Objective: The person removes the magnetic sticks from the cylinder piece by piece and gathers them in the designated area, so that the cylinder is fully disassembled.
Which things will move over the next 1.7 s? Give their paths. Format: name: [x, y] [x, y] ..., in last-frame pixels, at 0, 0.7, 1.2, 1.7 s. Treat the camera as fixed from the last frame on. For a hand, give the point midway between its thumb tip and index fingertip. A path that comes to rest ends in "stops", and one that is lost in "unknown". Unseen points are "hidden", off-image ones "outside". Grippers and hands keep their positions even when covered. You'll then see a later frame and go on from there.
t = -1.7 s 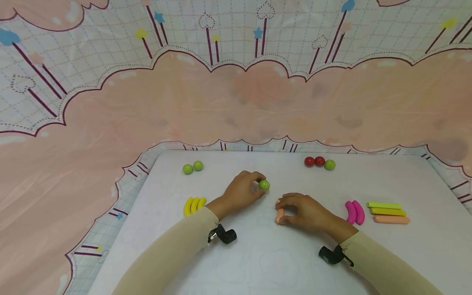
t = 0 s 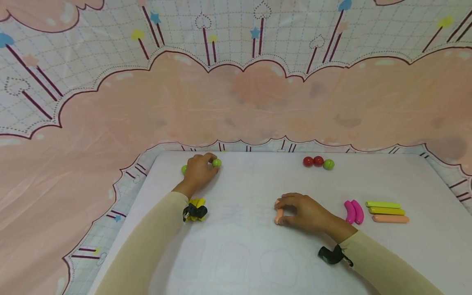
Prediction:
green magnetic ball: [216, 163] [213, 162] [202, 160] [201, 160]
left hand: [212, 163] [209, 161] [198, 159] [196, 160]

